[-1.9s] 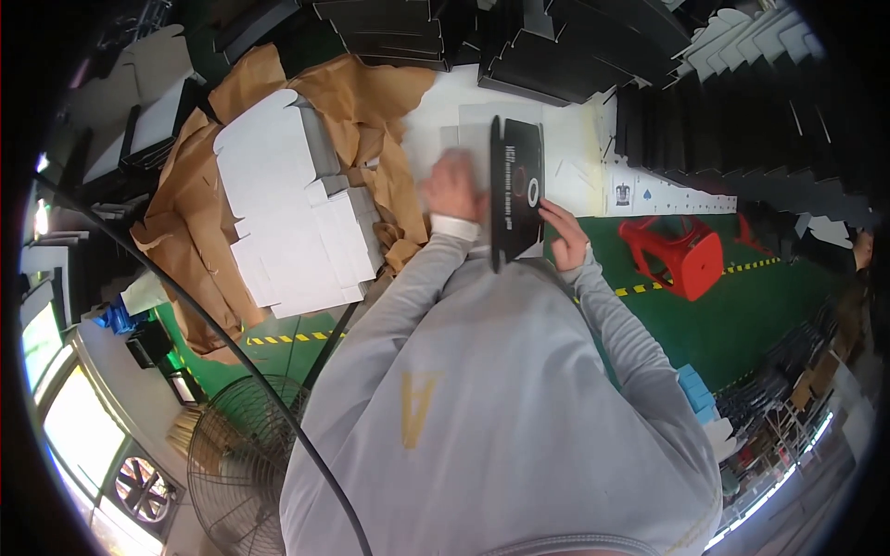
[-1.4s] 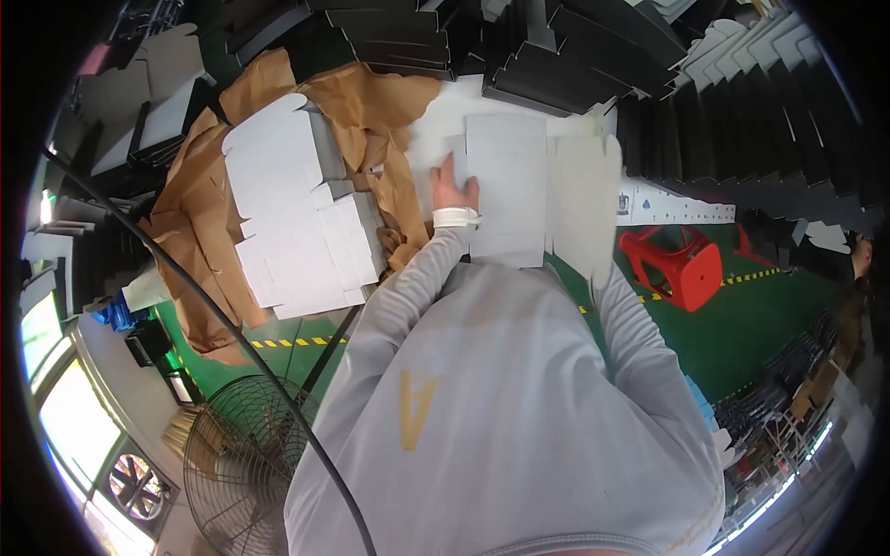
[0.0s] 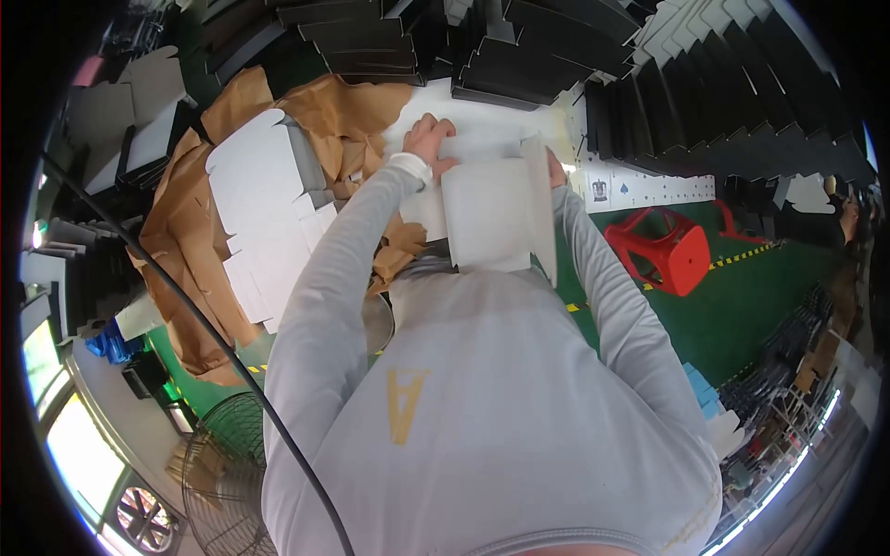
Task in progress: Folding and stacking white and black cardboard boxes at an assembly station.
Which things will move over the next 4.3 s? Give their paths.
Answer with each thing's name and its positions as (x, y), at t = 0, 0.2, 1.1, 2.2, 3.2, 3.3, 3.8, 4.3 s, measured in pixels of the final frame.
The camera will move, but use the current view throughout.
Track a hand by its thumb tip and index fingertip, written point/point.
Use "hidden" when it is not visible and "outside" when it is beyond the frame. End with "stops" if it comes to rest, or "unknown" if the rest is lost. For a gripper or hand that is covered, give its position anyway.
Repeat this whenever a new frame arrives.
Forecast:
left hand: (450, 164)/(451, 136) (458, 179)/(456, 168) (460, 176)/(456, 157) (455, 171)/(449, 160) (471, 161)/(468, 162) (475, 165)/(472, 165) (455, 164)/(461, 158) (461, 172)/(452, 169)
right hand: (533, 152)/(528, 143) (534, 140)/(530, 130) (524, 140)/(511, 141) (519, 140)/(507, 145) (514, 140)/(508, 143) (514, 140)/(508, 140) (510, 138)/(503, 143) (510, 140)/(502, 148)

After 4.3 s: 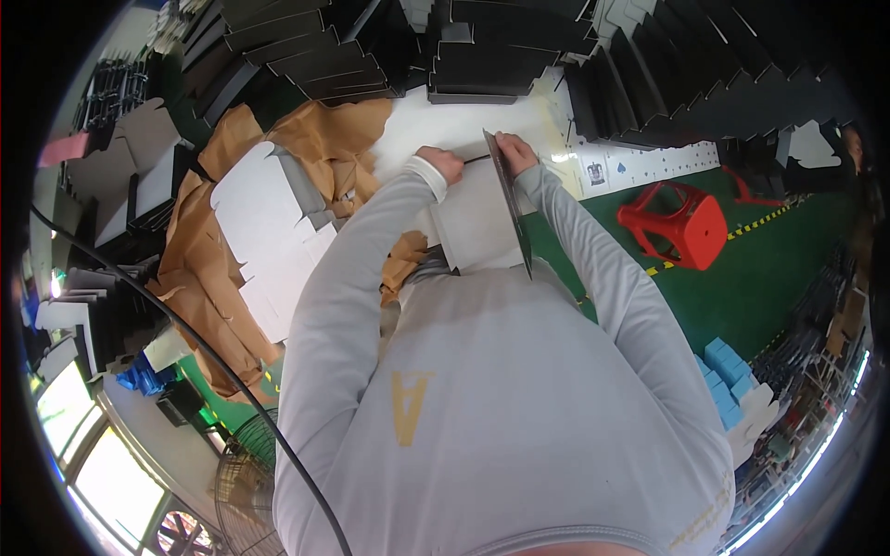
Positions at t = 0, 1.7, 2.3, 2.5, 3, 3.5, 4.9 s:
black and white cardboard box: (487, 210) (457, 187) (475, 193) (480, 198) (487, 204) (485, 206) (465, 220)
left hand: (454, 175)/(445, 173) (397, 156)/(403, 152) (439, 153)/(446, 146) (436, 151)/(446, 146) (448, 157)/(462, 158) (447, 163)/(460, 164) (447, 169)/(448, 169)
right hand: (497, 136)/(491, 145) (513, 205)/(521, 197) (526, 196)/(512, 187) (533, 183)/(518, 175) (526, 182)/(526, 180) (521, 180)/(514, 140) (487, 190)/(488, 183)

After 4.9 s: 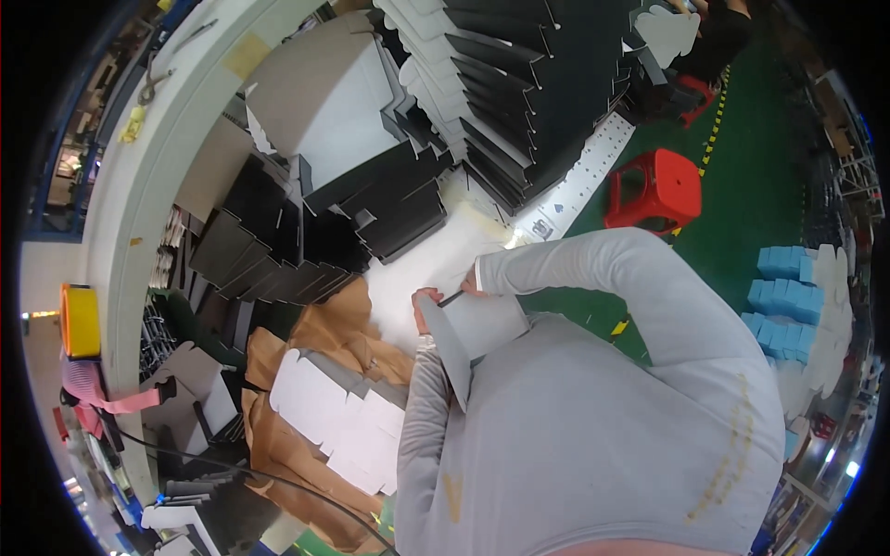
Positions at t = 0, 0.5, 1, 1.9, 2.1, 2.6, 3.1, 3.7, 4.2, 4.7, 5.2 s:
black and white cardboard box: (473, 328) (479, 326) (485, 315) (354, 321) (378, 340) (405, 344) (386, 350) (379, 349) (402, 343) (371, 355) (311, 317)
left hand: (435, 298)/(436, 298) (435, 286)/(434, 284) (430, 287)/(441, 293) (344, 378)/(357, 348) (382, 375)/(371, 360) (399, 373)/(380, 362) (382, 383)/(361, 374) (369, 385)/(354, 373) (384, 380)/(363, 373) (367, 394)/(349, 379) (285, 383)/(310, 346)
right hand: (476, 294)/(474, 289) (442, 295)/(450, 290) (492, 279)/(492, 276) (425, 296)/(440, 287) (431, 306)/(437, 293) (423, 301)/(422, 284) (433, 313)/(429, 297) (425, 310)/(431, 295) (433, 310)/(439, 292) (418, 323)/(396, 297) (351, 237)/(345, 255)

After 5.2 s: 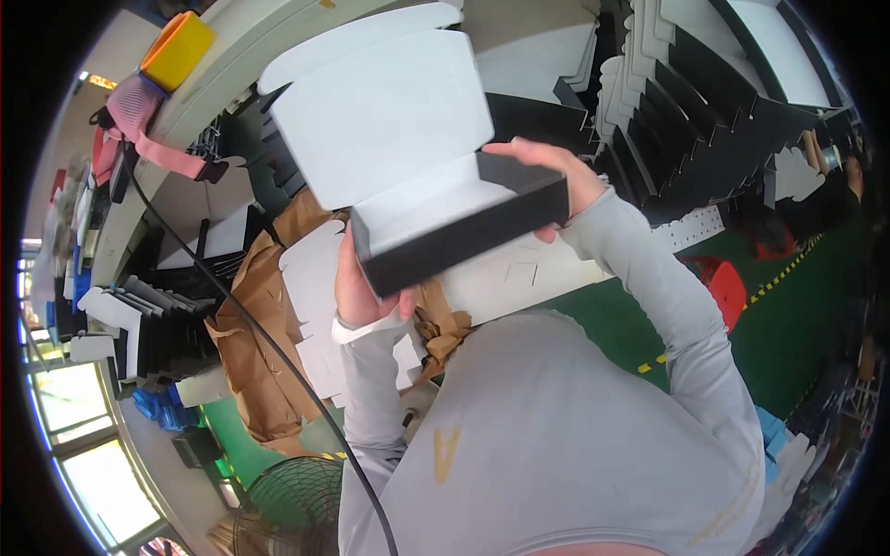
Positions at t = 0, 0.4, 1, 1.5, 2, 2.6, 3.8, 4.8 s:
black and white cardboard box: (424, 188) (445, 155) (522, 54) (530, 60) stops
black and white cardboard box: (320, 306) (320, 306) (320, 306) (342, 304) (359, 312) (341, 317) (510, 273) (532, 271)
left hand: (345, 233)/(394, 215) (363, 201)/(413, 202) (426, 245)/(429, 250) (388, 301)/(353, 293) (384, 324)/(368, 311) (352, 347)/(350, 347) (512, 297)/(500, 270) (486, 271)/(483, 263)
right hand: (521, 145)/(488, 159) (541, 119)/(513, 149) (578, 51)/(579, 57) (527, 227)/(522, 220) (476, 302)/(475, 303) (455, 321)/(463, 318) (555, 313)/(548, 276) (562, 243)/(554, 235)

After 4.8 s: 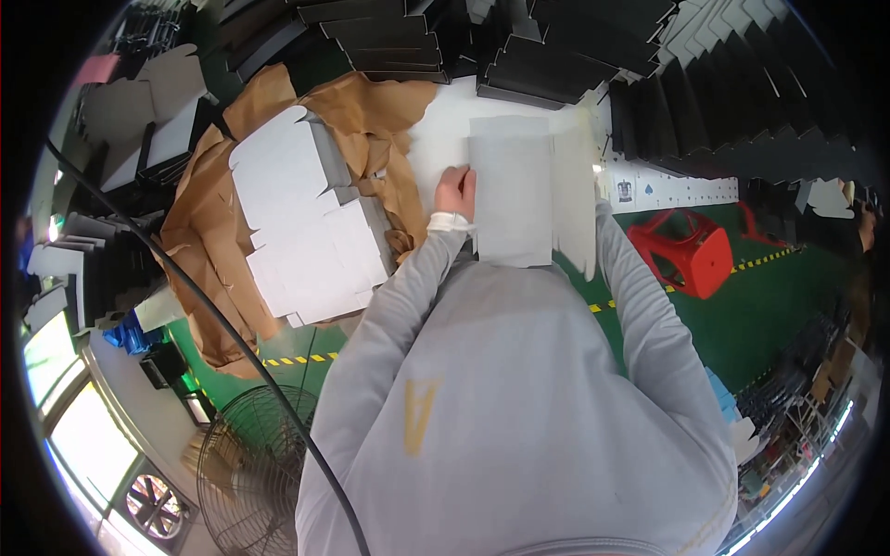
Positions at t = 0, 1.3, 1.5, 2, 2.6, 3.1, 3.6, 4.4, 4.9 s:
black and white cardboard box: (528, 192) (516, 204) (513, 205) (512, 194) (518, 201) (530, 195) (512, 203) (507, 199) (503, 211)
left hand: (466, 182)/(463, 172) (473, 167)/(481, 142) (489, 181)/(487, 168) (472, 164)/(443, 158) (470, 179)/(463, 170) (458, 157)/(442, 132) (453, 166)/(451, 148) (460, 159)/(461, 153) (487, 153)/(475, 150)
right hand: (556, 159)/(548, 149) (518, 157)/(503, 162) (522, 160)/(507, 166) (515, 149)/(499, 153) (543, 133)/(527, 136) (523, 142)/(518, 131) (523, 125)/(512, 134) (521, 155)/(517, 155) (511, 158)/(509, 160)

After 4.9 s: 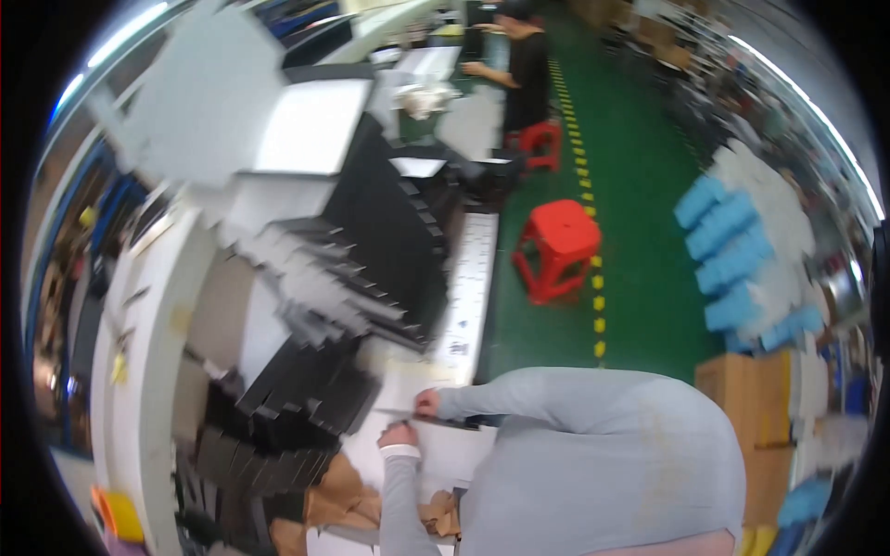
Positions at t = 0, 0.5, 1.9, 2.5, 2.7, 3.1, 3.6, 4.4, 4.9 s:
black and white cardboard box: (445, 445) (427, 447) (405, 458) (408, 455) (409, 452) (416, 451) (398, 450) (424, 452) (439, 443)
left hand: (408, 426)/(403, 432) (402, 444)/(393, 444) (387, 487)/(373, 482) (381, 475)/(373, 473) (378, 454)/(370, 450) (389, 413)/(382, 406) (381, 489)/(387, 498) (386, 466)/(386, 461) (400, 456)/(408, 450)
right hand: (418, 413)/(420, 413) (420, 420)/(424, 421) (416, 427)/(418, 427) (419, 428)/(411, 426) (419, 426)/(409, 423) (422, 428)/(408, 428) (456, 404)/(460, 403) (437, 413)/(421, 414) (436, 411)/(430, 408)

